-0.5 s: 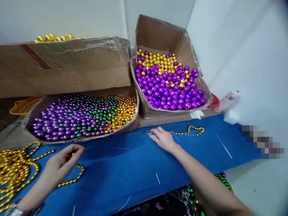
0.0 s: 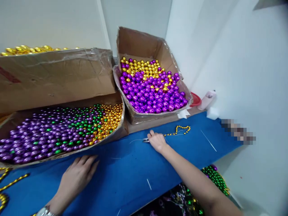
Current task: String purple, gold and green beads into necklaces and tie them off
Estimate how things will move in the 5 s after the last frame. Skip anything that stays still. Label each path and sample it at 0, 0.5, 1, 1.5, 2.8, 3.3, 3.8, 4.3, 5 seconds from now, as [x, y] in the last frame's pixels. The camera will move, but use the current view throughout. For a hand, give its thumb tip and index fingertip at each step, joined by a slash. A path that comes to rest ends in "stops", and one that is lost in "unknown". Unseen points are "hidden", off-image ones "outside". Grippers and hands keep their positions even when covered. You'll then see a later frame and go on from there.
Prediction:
pink thread snips: [147, 140] [176, 152] [223, 171] outside [229, 183] [200, 148] [201, 153] stops
short gold bead strand: [176, 131] [176, 131] [176, 131] [176, 131] [176, 131] [168, 134] [160, 138] [150, 143] [154, 140]
long beading needle: [209, 141] [209, 141] [209, 141] [209, 141] [209, 141] [209, 141] [207, 135] [200, 132] [180, 140]
left hand: [98, 163]/[99, 157] [142, 148]/[143, 147] [180, 127]/[187, 136] [216, 162]/[213, 165] [232, 170]/[229, 174] unknown
right hand: [149, 142]/[149, 137] [151, 140]/[152, 135] [182, 142]/[179, 141] [286, 196]/[276, 192] [232, 187]/[228, 181] [201, 151]/[201, 146] [211, 141]/[214, 140] [203, 138]/[200, 135] [172, 153]/[164, 146]

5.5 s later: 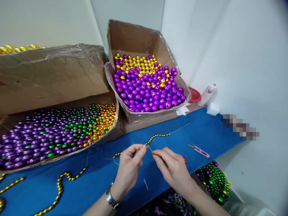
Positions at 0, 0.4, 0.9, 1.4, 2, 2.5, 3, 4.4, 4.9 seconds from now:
short gold bead strand: [150, 140] [150, 140] [150, 140] [150, 140] [150, 140] [150, 139] [174, 130] stops
long beading needle: [151, 151] [151, 150] [151, 150] [151, 150] [151, 150] [150, 152] [170, 150] hidden [112, 133]
left hand: [147, 147]/[147, 150] [147, 148]/[147, 151] [147, 148]/[147, 151] [147, 148]/[148, 150] [148, 148]/[148, 150] [148, 147]/[148, 149] [143, 139]/[143, 141] [92, 131]/[91, 131] [86, 121]/[92, 119]
right hand: [157, 158]/[151, 155] [155, 157]/[151, 154] [156, 158]/[151, 154] [155, 157]/[151, 154] [155, 157]/[151, 155] [154, 158]/[149, 156] [154, 148]/[150, 145] unknown

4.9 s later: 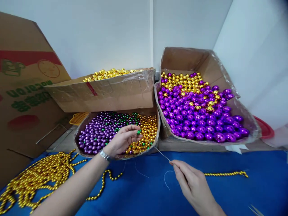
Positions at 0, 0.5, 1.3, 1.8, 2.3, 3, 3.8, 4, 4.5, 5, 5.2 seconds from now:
long beading needle: [162, 154] [162, 155] [189, 148] [197, 147] [205, 147] [194, 146] [187, 160] [186, 162] [184, 166] [180, 166] [181, 168]
small green bead: [139, 132] [145, 142] [199, 161] [204, 158] [210, 156] [206, 159] [195, 167] [194, 170] [191, 172] [188, 174] [186, 175]
large gold bead: hidden hidden hidden hidden hidden [183, 132] [180, 151] [179, 152] [177, 155] [173, 154] [177, 160]
left hand: [138, 132]/[141, 130] [144, 140]/[147, 136] [207, 110]/[207, 110] [209, 104]/[208, 102] [190, 107]/[192, 108] [183, 131]/[186, 124] [187, 158]/[182, 141] [187, 161]/[179, 146] [187, 164]/[179, 149] [182, 160]/[175, 149] [186, 167]/[178, 154]
right hand: [177, 170]/[170, 165] [178, 169]/[172, 164] [204, 165]/[198, 170] unknown

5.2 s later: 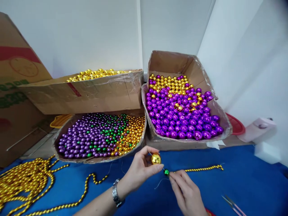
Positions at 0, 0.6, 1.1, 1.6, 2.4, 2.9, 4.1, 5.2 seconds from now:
long beading needle: [162, 167] [166, 154] [157, 153] [158, 154] [149, 157] [145, 156] [162, 155] [153, 154]
small green bead: [166, 173] [173, 174] [166, 173] [168, 174] [161, 178] [159, 178] [161, 180] hidden
large gold bead: [156, 160] [170, 164] [161, 164] [163, 166] [156, 169] [153, 168] [162, 173] hidden
left hand: [163, 166]/[158, 153] [132, 138]/[134, 138] [131, 144]/[133, 144] [125, 137]/[126, 137] [125, 145]/[127, 144] [138, 144]/[140, 145] [163, 138]/[166, 144] unknown
right hand: [174, 182]/[167, 175] [175, 180]/[174, 166] [171, 180]/[168, 167] [171, 182]/[169, 169] [164, 185]/[160, 172] [164, 185]/[157, 172] [168, 170]/[161, 167] [164, 171]/[155, 169]

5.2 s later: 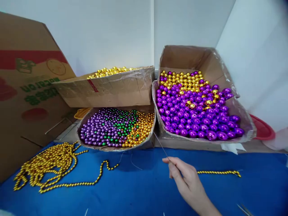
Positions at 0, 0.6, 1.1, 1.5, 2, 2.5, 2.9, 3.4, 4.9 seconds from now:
long beading needle: [162, 147] [150, 160] [123, 179] [129, 180] [135, 178] [142, 180] [140, 175] [144, 161] [150, 169]
extra-large green bead: hidden hidden [28, 186] [108, 161] [118, 169] [122, 173] [131, 176] [151, 172] [151, 170]
right hand: [172, 165]/[163, 162] [160, 178]/[153, 174] [139, 197]/[131, 189] [148, 196]/[140, 192] [146, 191]/[140, 188] [149, 191]/[143, 189] [151, 189]/[145, 187] [159, 188]/[154, 185] [160, 180]/[156, 179]

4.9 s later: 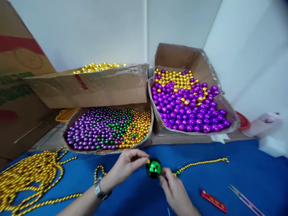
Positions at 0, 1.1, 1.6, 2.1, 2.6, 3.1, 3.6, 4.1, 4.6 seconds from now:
long beading needle: [153, 167] [168, 145] [157, 151] [154, 153] [155, 155] [159, 153] [162, 161] [159, 161] [184, 144]
extra-large green bead: [153, 168] [170, 183] stops
large purple bead: hidden hidden [140, 134] [138, 136] [141, 142] [146, 138] [150, 149] [147, 149] outside
left hand: [148, 159]/[149, 160] [178, 119]/[179, 116] [136, 130]/[143, 127] [135, 131]/[142, 129] [141, 135]/[141, 140] [146, 135]/[146, 134] [150, 144]/[152, 145] [149, 145]/[147, 150] outside
right hand: [164, 177]/[160, 176] [177, 167]/[169, 164] [172, 172]/[166, 166] [170, 175]/[163, 169] [170, 174]/[164, 169] [174, 171]/[167, 167] [175, 175]/[169, 171] [172, 177]/[166, 174] [199, 160]/[194, 160]

